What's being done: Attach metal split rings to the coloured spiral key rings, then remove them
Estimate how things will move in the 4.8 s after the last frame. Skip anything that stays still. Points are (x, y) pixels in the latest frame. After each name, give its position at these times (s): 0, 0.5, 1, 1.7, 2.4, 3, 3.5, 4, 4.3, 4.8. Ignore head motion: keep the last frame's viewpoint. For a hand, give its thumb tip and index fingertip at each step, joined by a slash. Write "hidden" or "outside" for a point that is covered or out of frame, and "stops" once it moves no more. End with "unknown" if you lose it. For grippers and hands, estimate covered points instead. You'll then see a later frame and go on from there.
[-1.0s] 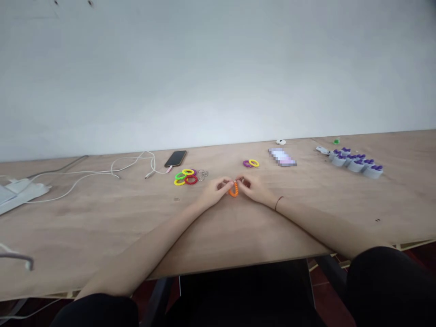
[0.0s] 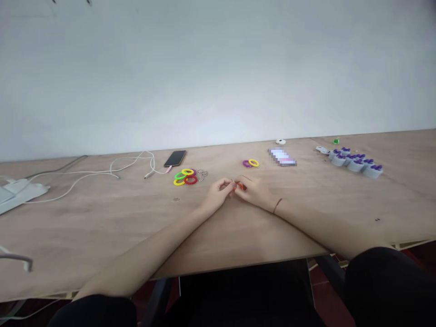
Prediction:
orange spiral key ring: (236, 186) (235, 184) (235, 182) (240, 194) (235, 187) (243, 184) (240, 186) (240, 193) (246, 193) (236, 184)
left hand: (236, 183)/(235, 188) (235, 181)/(235, 186) (235, 182)/(235, 186) (234, 190)/(231, 198) (229, 186)/(226, 193) (237, 181)/(237, 183) (235, 182)/(235, 188) (236, 186)/(233, 192) (236, 191)/(233, 196) (231, 189)/(228, 195)

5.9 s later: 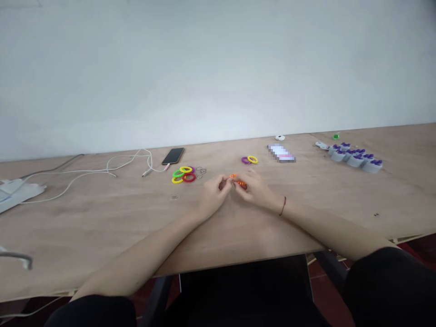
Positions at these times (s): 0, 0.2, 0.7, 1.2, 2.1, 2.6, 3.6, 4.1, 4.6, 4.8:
orange spiral key ring: (239, 182) (240, 179) (236, 184) (235, 188) (239, 190) (239, 192) (240, 183) (240, 175) (235, 191) (231, 189)
left hand: (230, 181)/(230, 187) (230, 179)/(231, 180) (233, 180)/(233, 179) (235, 184)/(237, 177) (232, 184)/(232, 184) (235, 184)/(234, 182) (234, 183)/(234, 180) (233, 183)/(234, 181) (234, 182)/(236, 176) (233, 185)/(234, 177)

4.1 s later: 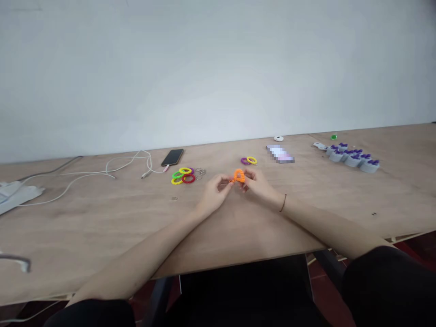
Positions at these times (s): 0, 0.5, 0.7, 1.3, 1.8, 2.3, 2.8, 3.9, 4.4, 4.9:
orange spiral key ring: (239, 176) (234, 192) (231, 190) (212, 172) (177, 173) hidden hidden hidden hidden hidden
metal split ring: hidden hidden (235, 179) (236, 183) (236, 184) (228, 181) (199, 172) hidden hidden hidden
left hand: (233, 184)/(233, 182) (233, 183)/(235, 177) (232, 185)/(234, 178) (210, 169)/(213, 166) (176, 168)/(179, 169) (185, 171)/(185, 166) (187, 177)/(191, 171) stops
right hand: (238, 178)/(236, 180) (237, 183)/(232, 184) (236, 180)/(232, 181) (237, 179)/(237, 181) (235, 183)/(235, 183) (229, 180)/(230, 180) (203, 172)/(200, 172) (196, 176)/(196, 173) (205, 176)/(205, 172) (206, 179)/(204, 175)

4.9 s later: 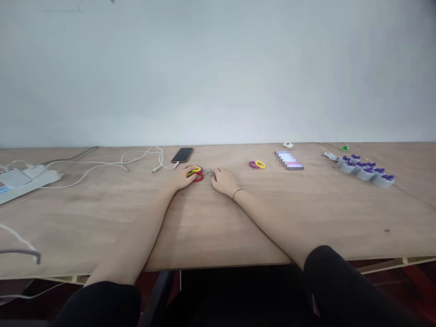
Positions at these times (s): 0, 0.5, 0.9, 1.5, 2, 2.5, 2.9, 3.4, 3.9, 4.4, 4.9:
left hand: (196, 175)/(200, 169) (196, 174)/(200, 169) (197, 174)/(199, 169) (196, 174)/(200, 169) (197, 174)/(200, 170) (197, 174)/(199, 169) (196, 174)/(199, 170) (196, 174)/(200, 170) (197, 174)/(199, 170) (212, 175)/(216, 169) (231, 189)/(238, 188)
right hand: (214, 177)/(213, 174) (212, 177)/(211, 175) (211, 178)/(206, 175) (213, 178)/(207, 177) (214, 174)/(213, 176) (215, 177)/(208, 173) (207, 176)/(205, 172) (208, 176)/(208, 171) (241, 165)/(238, 163) (261, 169)/(256, 164) (259, 167)/(256, 167)

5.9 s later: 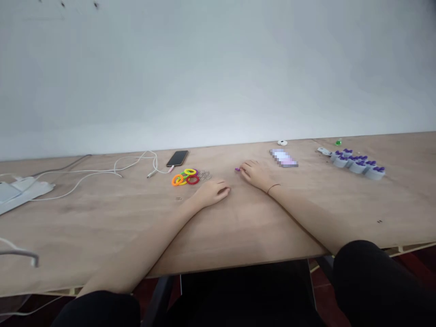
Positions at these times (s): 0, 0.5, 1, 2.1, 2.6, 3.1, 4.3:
purple spiral key ring: (239, 170) (234, 184) (230, 187) (229, 187) (235, 189) (233, 189) (241, 187)
right hand: (242, 170)/(240, 171) (238, 179)/(236, 181) (235, 182)/(235, 188) (237, 184)/(237, 188) (237, 185)/(234, 190) (236, 183)/(234, 187) (239, 188)/(240, 192)

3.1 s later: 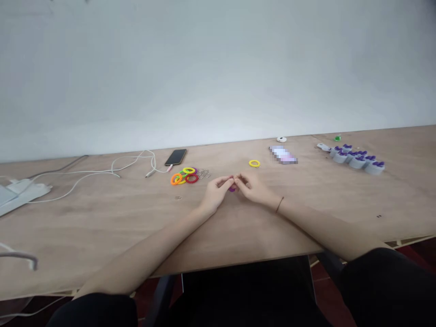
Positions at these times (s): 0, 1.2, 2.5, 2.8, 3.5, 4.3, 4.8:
purple spiral key ring: (232, 187) (241, 185) (243, 192) (245, 194) (240, 188) (240, 186) (239, 192)
left hand: (233, 180)/(235, 179) (236, 181)/(239, 176) (234, 188)/(232, 195) (235, 192)/(232, 199) (231, 187)/(225, 193) (234, 182)/(236, 180) (234, 184)/(237, 184)

